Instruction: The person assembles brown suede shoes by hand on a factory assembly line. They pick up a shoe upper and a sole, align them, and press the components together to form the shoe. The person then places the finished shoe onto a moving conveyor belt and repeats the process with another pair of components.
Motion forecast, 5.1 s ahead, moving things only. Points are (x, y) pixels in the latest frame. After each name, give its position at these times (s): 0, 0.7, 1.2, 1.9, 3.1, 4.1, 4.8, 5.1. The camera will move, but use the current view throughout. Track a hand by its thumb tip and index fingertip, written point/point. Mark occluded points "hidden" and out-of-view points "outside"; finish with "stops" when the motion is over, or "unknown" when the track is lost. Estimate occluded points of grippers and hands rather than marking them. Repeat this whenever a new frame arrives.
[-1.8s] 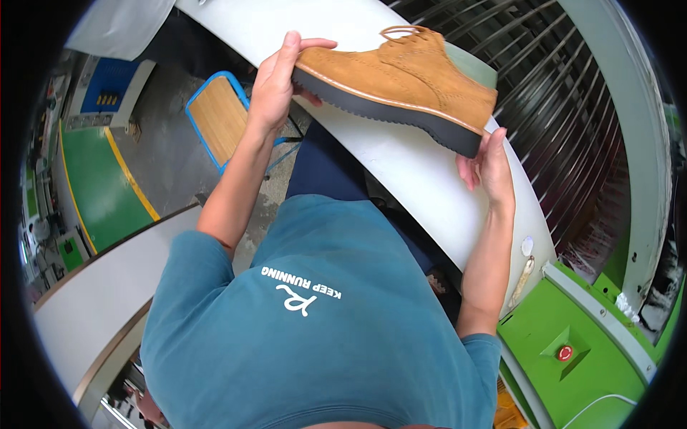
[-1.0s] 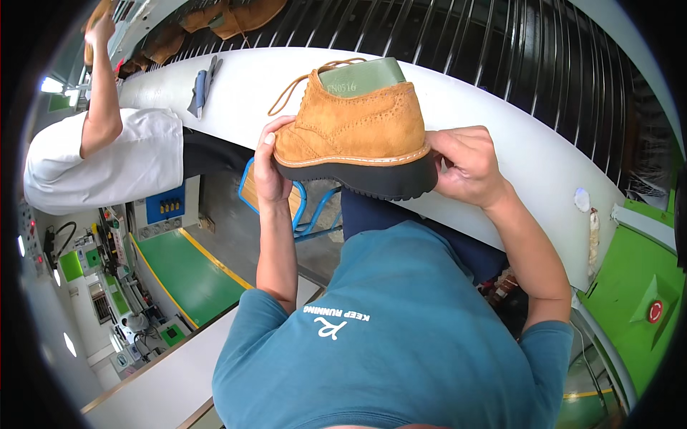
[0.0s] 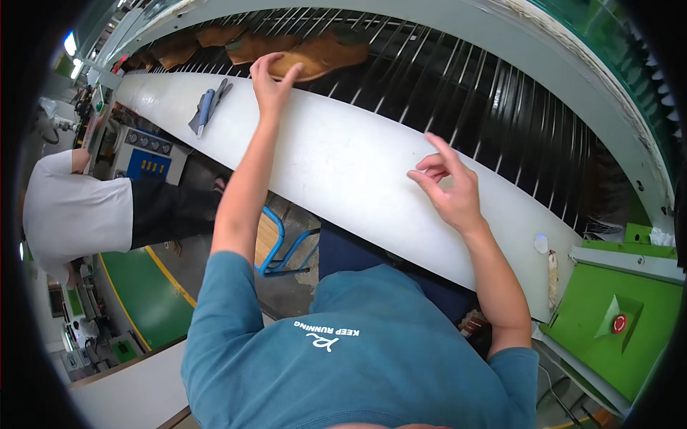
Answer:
brown suede shoe with black sole: (320, 57) (313, 40) (304, 28) stops
black sole with tan welt: hidden hidden hidden hidden (537, 117) (485, 212) (484, 199) (439, 159)
brown suede upper on green last: hidden hidden hidden hidden hidden (590, 187) (590, 187) (587, 166)
left hand: (304, 72)/(283, 59) (315, 55)/(294, 34) (365, 61)/(360, 43) (468, 166)/(467, 155) (459, 70)/(479, 74) (500, 174)/(486, 135) (509, 165)/(499, 142) (439, 91)/(439, 102)
right hand: (411, 179)/(428, 136) (409, 181)/(415, 156) (419, 172)/(422, 155) unknown

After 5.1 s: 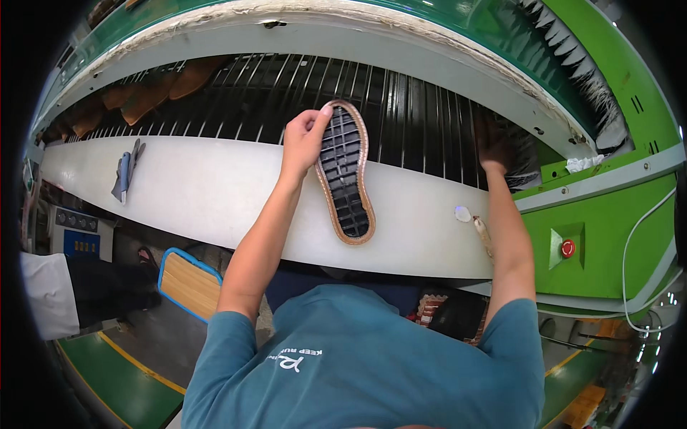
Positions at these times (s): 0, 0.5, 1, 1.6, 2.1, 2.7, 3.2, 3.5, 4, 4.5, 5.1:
black sole with tan welt: (345, 172) (347, 176) (339, 171) (376, 188) (372, 190) (377, 209) (377, 213) (379, 211) (378, 208) (373, 186) (364, 179)
brown suede upper on green last: (489, 134) (491, 137) (438, 178) (451, 219) (428, 198) (417, 238) (417, 238) (417, 238) (417, 238) (417, 238) (417, 209)
left hand: (332, 109)/(334, 119) (336, 119)/(331, 128) (327, 114)/(325, 119) (384, 154)/(381, 124) (380, 147)/(378, 120) (390, 165)/(394, 133) (387, 165)/(396, 145) (392, 164)/(400, 141) (388, 157)/(400, 129) (374, 129)/(381, 106) (367, 137)/(364, 92)
right hand: (473, 136)/(496, 125) (495, 138)/(507, 132) (473, 180)/(449, 162) (411, 256)/(438, 224) (416, 238)/(442, 203) (409, 167)/(421, 139) (406, 164)/(416, 149) (409, 159)/(417, 141) (411, 156)/(420, 134) (408, 146)/(413, 121) (425, 222)/(435, 192)

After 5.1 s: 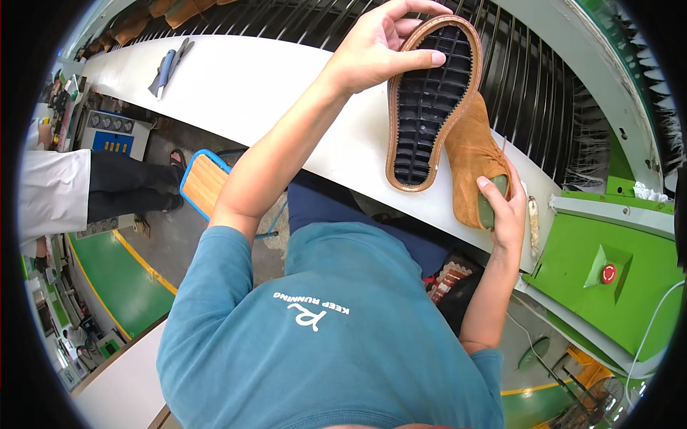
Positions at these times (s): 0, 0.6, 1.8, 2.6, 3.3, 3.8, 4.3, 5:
black sole with tan welt: (430, 104) (434, 102) (453, 96) (453, 96) (453, 103) (453, 116) (461, 119) (489, 117)
brown suede upper on green last: (476, 161) (474, 168) (440, 181) (437, 181) (436, 187) (436, 192) (444, 191) (493, 189)
left hand: (444, 58)/(449, 14) (457, 58)/(468, 23) (476, 162)/(488, 63) (477, 162)/(489, 67) (474, 168)/(494, 83) (477, 174)/(498, 107) (488, 171)/(512, 105) (463, 170)/(481, 99)
right hand: (481, 178)/(497, 152) (424, 234)/(505, 186) (394, 259)/(472, 198) (392, 259)/(470, 197) (387, 262)/(469, 198) (387, 267)/(465, 203) (394, 260)/(475, 197) (458, 257)/(511, 187)

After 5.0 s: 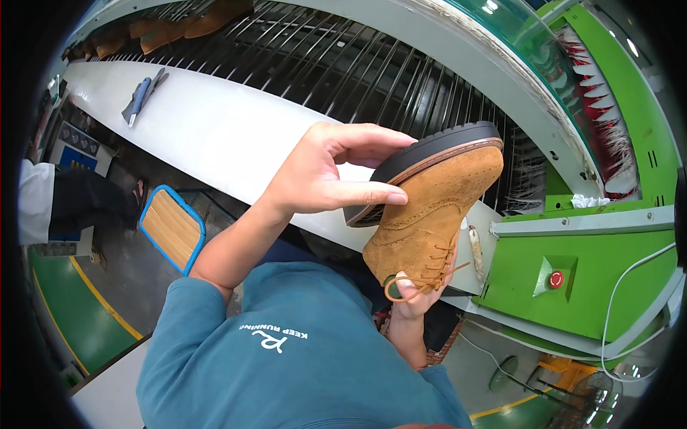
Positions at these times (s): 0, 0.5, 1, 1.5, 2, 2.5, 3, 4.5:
black sole with tan welt: (419, 159) (410, 167) (405, 156) (389, 152) (376, 128) (357, 190) (365, 196) (406, 154)
brown suede upper on green last: (429, 220) (431, 221) (430, 211) (426, 198) (413, 185) (360, 227) (361, 230) (337, 161)
left hand: (398, 203)/(413, 144) (404, 190)/(417, 148) (397, 157)/(412, 135) (393, 118)/(425, 120) (367, 124)/(402, 116) (330, 224)/(337, 178) (334, 241)/(358, 185) (348, 183)/(350, 122)
right hand: (402, 279)/(447, 217) (413, 275)/(445, 219) (413, 264)/(443, 210) (414, 260)/(444, 200) (396, 260)/(441, 188) (380, 262)/(366, 227) (382, 262)/(364, 229) (460, 133)/(398, 80)

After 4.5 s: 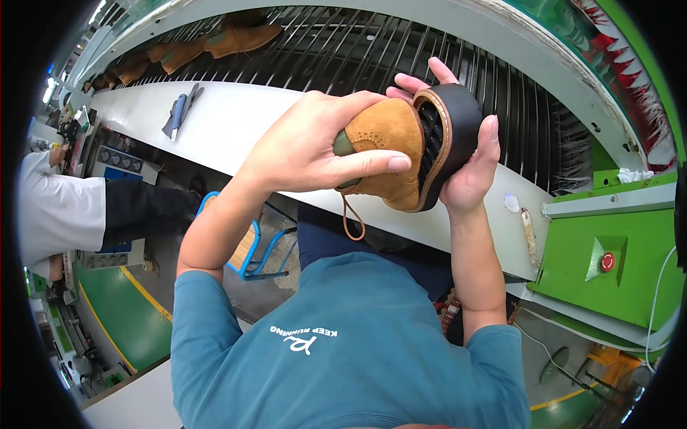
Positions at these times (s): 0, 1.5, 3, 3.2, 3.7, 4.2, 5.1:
black sole with tan welt: (451, 137) (470, 150) (473, 189) (466, 128) (468, 146) (419, 223) (410, 234)
brown suede upper on green last: (384, 150) (421, 164) (431, 209) (426, 148) (424, 166) (401, 192) (397, 206)
left hand: (397, 172)/(392, 111) (411, 206)/(407, 132) (416, 252)/(421, 163) (428, 184)/(412, 110) (417, 203)/(411, 128) (389, 208)/(409, 172) (384, 261)/(382, 198)
right hand: (500, 111)/(431, 65) (503, 138)/(442, 87) (488, 209)/(459, 113) (476, 109)/(436, 75) (466, 146)/(447, 108) (397, 234)/(406, 198) (431, 234)/(433, 160)

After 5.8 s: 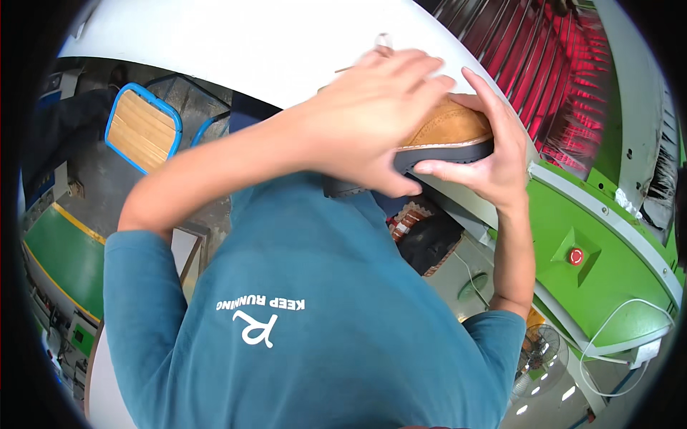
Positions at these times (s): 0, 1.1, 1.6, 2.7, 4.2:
black sole with tan welt: (424, 159) (448, 181) (400, 100) (403, 133) (402, 203)
brown suede upper on green last: (429, 120) (456, 148) (465, 80) (433, 99) (417, 130)
left hand: (408, 167)/(446, 91) (412, 177)/(468, 126) (400, 132)/outside (399, 140)/(436, 48) (389, 206)/(495, 100)
right hand: (422, 165)/(463, 73) (429, 199)/(553, 128) (421, 181)/(534, 102) (398, 149)/(487, 88) (359, 233)/(467, 20)

